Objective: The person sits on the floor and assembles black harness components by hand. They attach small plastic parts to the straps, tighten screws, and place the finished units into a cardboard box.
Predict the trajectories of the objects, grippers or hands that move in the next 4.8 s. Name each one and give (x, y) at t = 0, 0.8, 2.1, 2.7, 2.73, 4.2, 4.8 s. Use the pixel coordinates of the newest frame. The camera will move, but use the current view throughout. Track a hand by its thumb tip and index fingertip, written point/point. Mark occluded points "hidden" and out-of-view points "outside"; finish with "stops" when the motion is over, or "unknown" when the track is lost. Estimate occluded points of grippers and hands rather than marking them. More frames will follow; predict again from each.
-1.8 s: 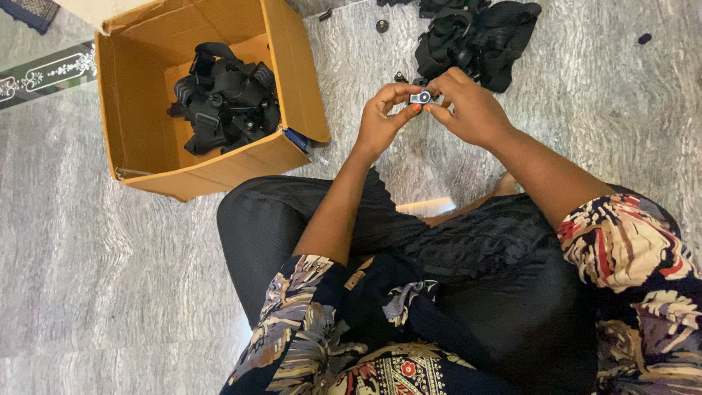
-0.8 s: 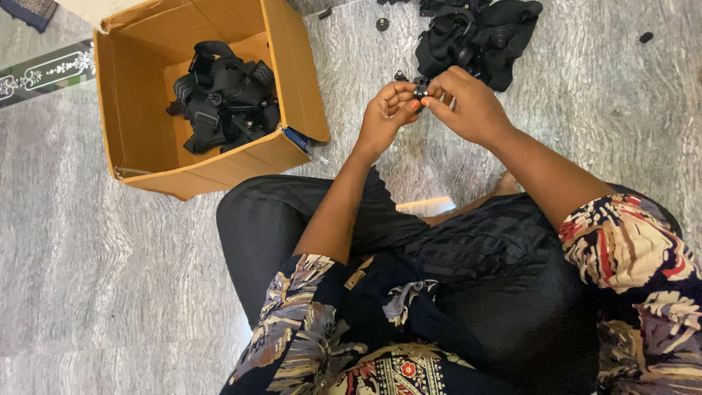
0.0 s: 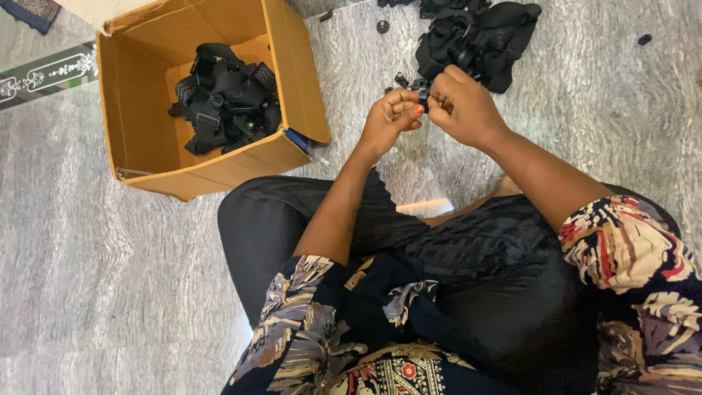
left hand: (419, 109)/(421, 101) (412, 100)/(419, 86) (418, 105)/(417, 93) (413, 101)/(412, 92) (413, 101)/(412, 92) (408, 103)/(406, 102) (416, 100)/(413, 84)
right hand: (433, 106)/(439, 100) (421, 114)/(431, 94) (430, 91)/(434, 93) (420, 106)/(425, 98) (420, 107)/(425, 99) (423, 110)/(414, 88) (426, 95)/(416, 72)

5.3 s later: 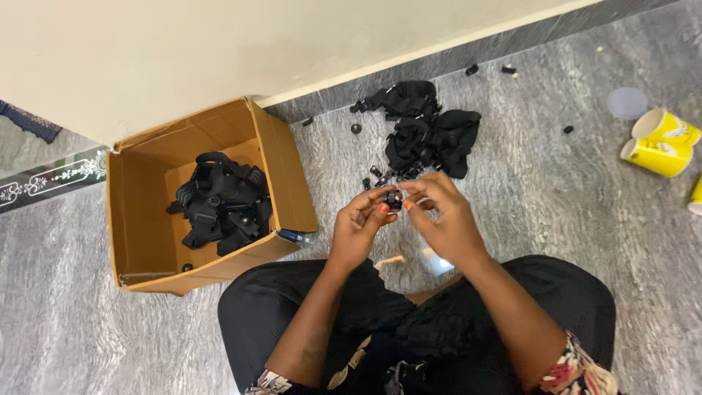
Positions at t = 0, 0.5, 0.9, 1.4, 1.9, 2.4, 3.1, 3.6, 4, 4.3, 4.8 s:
small black plastic mount clip: (393, 200) (395, 207) (400, 214) (403, 214) (396, 206) (398, 210) hidden hidden hidden hidden hidden
small black plastic mount clip with round knob: hidden (387, 194) (387, 194) (387, 194) (387, 194) (387, 194) (387, 194) (387, 194) (390, 202) (393, 208) (384, 194)
left hand: (386, 207)/(391, 188) (393, 214)/(396, 196) (393, 215)/(399, 202) (399, 220)/(402, 200) (389, 214)/(396, 189) (391, 217)/(395, 187) (221, 197)/(234, 179) (321, 186)/(326, 188) (335, 191)/(342, 189) (347, 196)/(348, 189) (383, 211)/(383, 189)
right hand: (409, 205)/(402, 187) (406, 212)/(407, 203) (407, 219)/(414, 209) (413, 218)/(416, 214) (408, 209)/(401, 222) (412, 210)/(403, 211) (432, 185)/(422, 190) (417, 221)/(395, 198) (409, 230)/(400, 216) (397, 218)/(394, 212) (388, 211)/(392, 185)

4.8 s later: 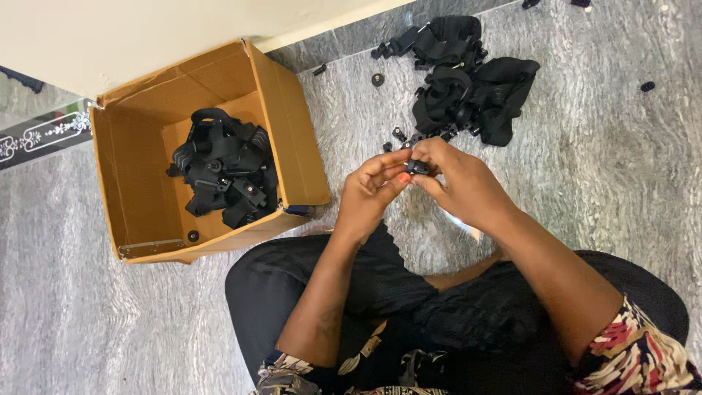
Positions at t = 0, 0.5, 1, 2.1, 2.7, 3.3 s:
small black plastic mount clip with round knob: (418, 167) (414, 164) (416, 154) (421, 183) (422, 202) (421, 171)
left hand: (407, 178)/(407, 152) (408, 176)/(409, 151) (401, 167)/(402, 149) (408, 166)/(402, 156) (409, 176)/(406, 146) (415, 163)/(410, 135)
right hand: (413, 179)/(418, 148) (425, 174)/(424, 157) (426, 163)/(425, 145) (424, 168)/(425, 151) (420, 172)/(423, 153) (416, 155)/(418, 155)

